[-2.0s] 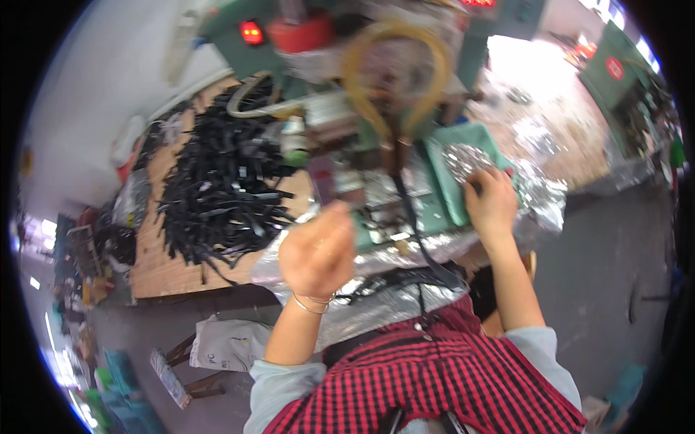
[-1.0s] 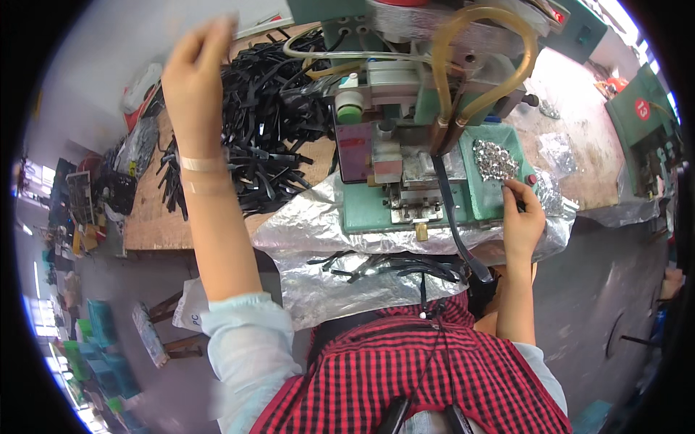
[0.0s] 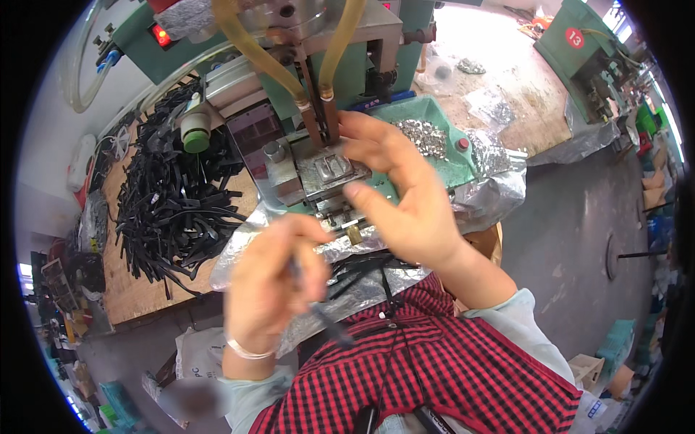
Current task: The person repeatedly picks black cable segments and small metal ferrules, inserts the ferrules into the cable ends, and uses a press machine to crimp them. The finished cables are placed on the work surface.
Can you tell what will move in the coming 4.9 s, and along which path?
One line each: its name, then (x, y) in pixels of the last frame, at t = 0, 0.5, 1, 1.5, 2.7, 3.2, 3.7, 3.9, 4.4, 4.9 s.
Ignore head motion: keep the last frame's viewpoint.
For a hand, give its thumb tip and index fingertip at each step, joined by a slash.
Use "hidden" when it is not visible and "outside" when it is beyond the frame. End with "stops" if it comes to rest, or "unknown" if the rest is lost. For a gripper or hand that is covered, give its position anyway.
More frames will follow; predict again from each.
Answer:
black curved strip: (317, 308) (361, 224) (379, 220) (379, 220) hidden hidden hidden hidden hidden hidden
black curved strip: hidden hidden hidden hidden (175, 159) (338, 233) (365, 233) (360, 229) (367, 225) (367, 225)
left hand: (260, 215)/(308, 228) (343, 172)/(368, 193) (327, 240)/(346, 248) (176, 292)/(173, 280) (165, 163)/(173, 156) (347, 220)/(335, 215) (367, 213)/(366, 212) (368, 215)/(366, 209) (184, 215)/(183, 210) (190, 184)/(184, 173)
right hand: (363, 172)/(359, 116) (451, 136)/(448, 121) (420, 163)/(426, 156) (436, 144)/(437, 139) (334, 154)/(343, 122) (425, 165)/(414, 143) (445, 156)/(444, 147) (432, 167)/(435, 159) (435, 152)/(429, 144) (456, 177)/(456, 169)

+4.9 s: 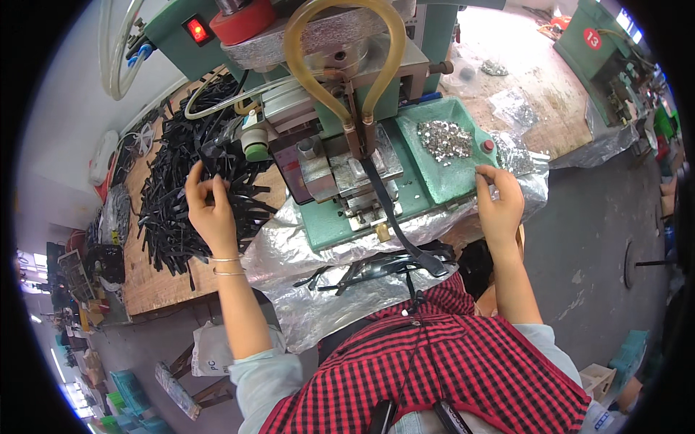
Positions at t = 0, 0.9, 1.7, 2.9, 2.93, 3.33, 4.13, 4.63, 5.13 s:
black curved strip: hidden (222, 208) (243, 248) (220, 233) (207, 253) (199, 210) (386, 227) (400, 222) (398, 219)
left hand: (218, 181)/(211, 170) (218, 201)/(223, 201) (272, 225)/(273, 205) (220, 195)/(220, 183) (221, 208)/(221, 197) (214, 185)/(215, 172) (395, 210)/(395, 206) (389, 234)/(386, 215) (248, 208)/(253, 196)
right hand: (480, 178)/(480, 170) (361, 154)/(374, 113) (371, 162)/(371, 145) (454, 159)/(455, 156) (456, 158)/(457, 155) (362, 160)/(371, 131) (466, 126)/(476, 99) (452, 164)/(454, 157) (446, 148)/(444, 141)

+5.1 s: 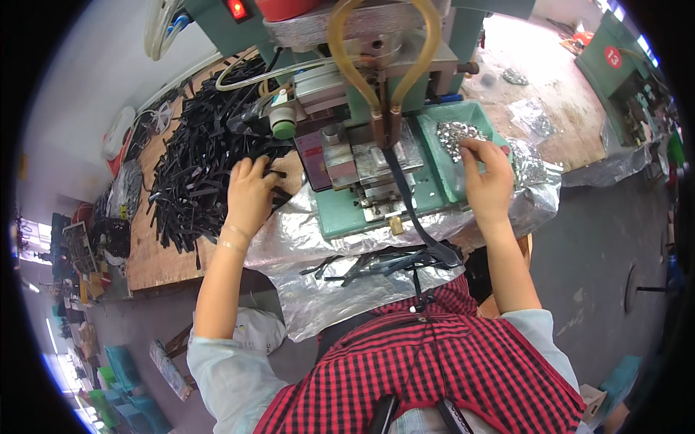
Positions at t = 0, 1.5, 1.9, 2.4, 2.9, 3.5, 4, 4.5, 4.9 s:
black curved strip: hidden (404, 227) (412, 219) (418, 212) (418, 212) (418, 212) hidden hidden hidden
black curved strip: hidden hidden hidden hidden hidden (250, 176) (239, 140) (411, 218) (411, 218)
left hand: (266, 189)/(273, 177) (401, 220)/(398, 213) (416, 205)/(414, 200) (302, 211)/(292, 200) (244, 159)/(240, 154) (248, 164)/(259, 168) (261, 131)/(256, 120) (405, 207)/(413, 197) (403, 203)/(415, 195)
right hand: (468, 151)/(466, 144) (411, 169)/(412, 106) (484, 152)/(488, 139) (465, 161)/(469, 159) (479, 157)/(480, 150) (453, 157)/(450, 146) (394, 143)/(407, 107) (479, 161)/(472, 148) (474, 172)/(475, 164)

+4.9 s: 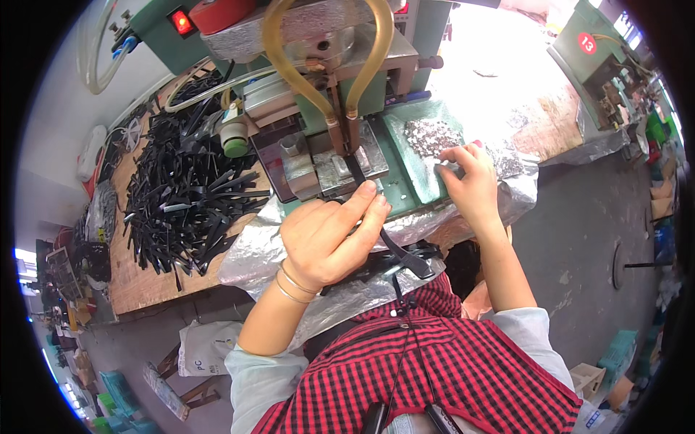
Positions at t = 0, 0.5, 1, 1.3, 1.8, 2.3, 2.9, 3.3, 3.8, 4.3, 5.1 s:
black curved strip: hidden hidden hidden hidden (219, 194) (377, 224) (378, 219) (378, 219) (378, 219) (378, 219) hidden
black curved strip: hidden hidden hidden hidden hidden hidden hidden hidden hidden (220, 178) (380, 225)
left hand: (370, 210)/(381, 202) (296, 199)/(269, 177) (232, 174)/(231, 172) (228, 190)/(228, 184) (218, 186)/(219, 184) (384, 219)/(387, 211) (309, 216)/(287, 202) (293, 190)/(280, 186) (223, 179)/(226, 171) (227, 179)/(236, 180) (381, 220)/(381, 213)
right hand: (445, 169)/(446, 161) (451, 151)/(453, 144) (455, 153)/(453, 146) (473, 175)/(471, 166) (356, 146)/(367, 106) (438, 125)/(446, 92) (452, 164)/(456, 161) (442, 150)/(439, 142) (465, 163)/(464, 157) (366, 148)/(367, 128) (449, 161)/(439, 147)

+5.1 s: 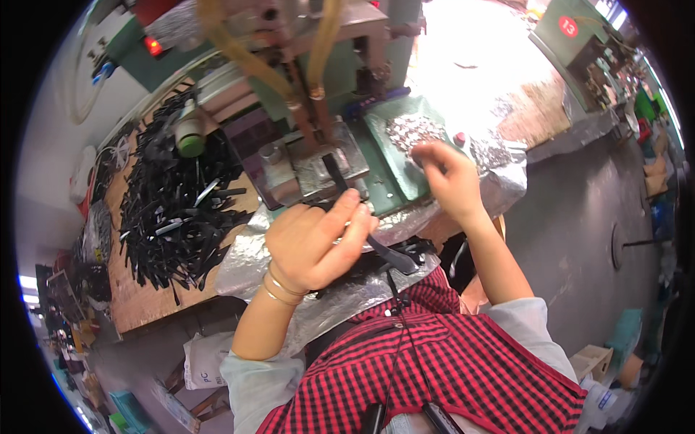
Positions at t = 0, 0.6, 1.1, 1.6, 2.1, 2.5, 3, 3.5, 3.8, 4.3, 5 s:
purple smartphone: (253, 152) (253, 152) (258, 168) (248, 167) (252, 163) stops
black curved strip: hidden hidden hidden hidden hidden (162, 194) (144, 173) (359, 229) (358, 219) stops
left hand: (366, 220)/(363, 213) (270, 209)/(261, 202) (255, 176)/(255, 173) (255, 176)/(253, 175) (201, 197)/(198, 194) (163, 187)/(160, 176) (163, 155)/(177, 132) (350, 200)/(380, 215) (346, 192)/(370, 199) (303, 229)/(301, 221) (209, 192)/(198, 186)
right hand: (432, 155)/(421, 142) (428, 155)/(436, 152) (435, 148)/(438, 145) (422, 148)/(420, 141) (345, 146)/(348, 128) (332, 164)/(333, 108) (328, 153)/(340, 101) (418, 157)/(408, 145) (443, 129)/(437, 117) (424, 157)/(431, 153) (416, 148)/(413, 140)

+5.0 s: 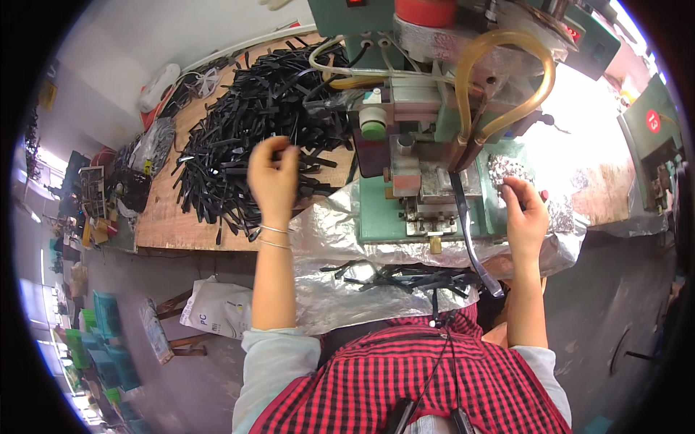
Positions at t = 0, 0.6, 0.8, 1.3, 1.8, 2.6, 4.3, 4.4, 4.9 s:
black curved strip: hidden hidden (270, 149) (426, 263) (440, 235) (466, 235) hidden hidden hidden
left hand: (300, 153)/(291, 143) (296, 135)/(295, 128) (290, 141)/(291, 124) (452, 211)/(476, 253) (455, 196)/(475, 226) (365, 170)/(357, 167) (459, 227)/(467, 223) (462, 229)/(466, 226) (392, 228)/(395, 222)
right hand: (505, 189)/(505, 180) (478, 178)/(480, 165) (459, 169)/(472, 146) (501, 192)/(499, 169) (524, 197)/(527, 187) (506, 191)/(507, 185) (514, 163)/(518, 135) (542, 170)/(547, 157) (500, 199)/(506, 199)

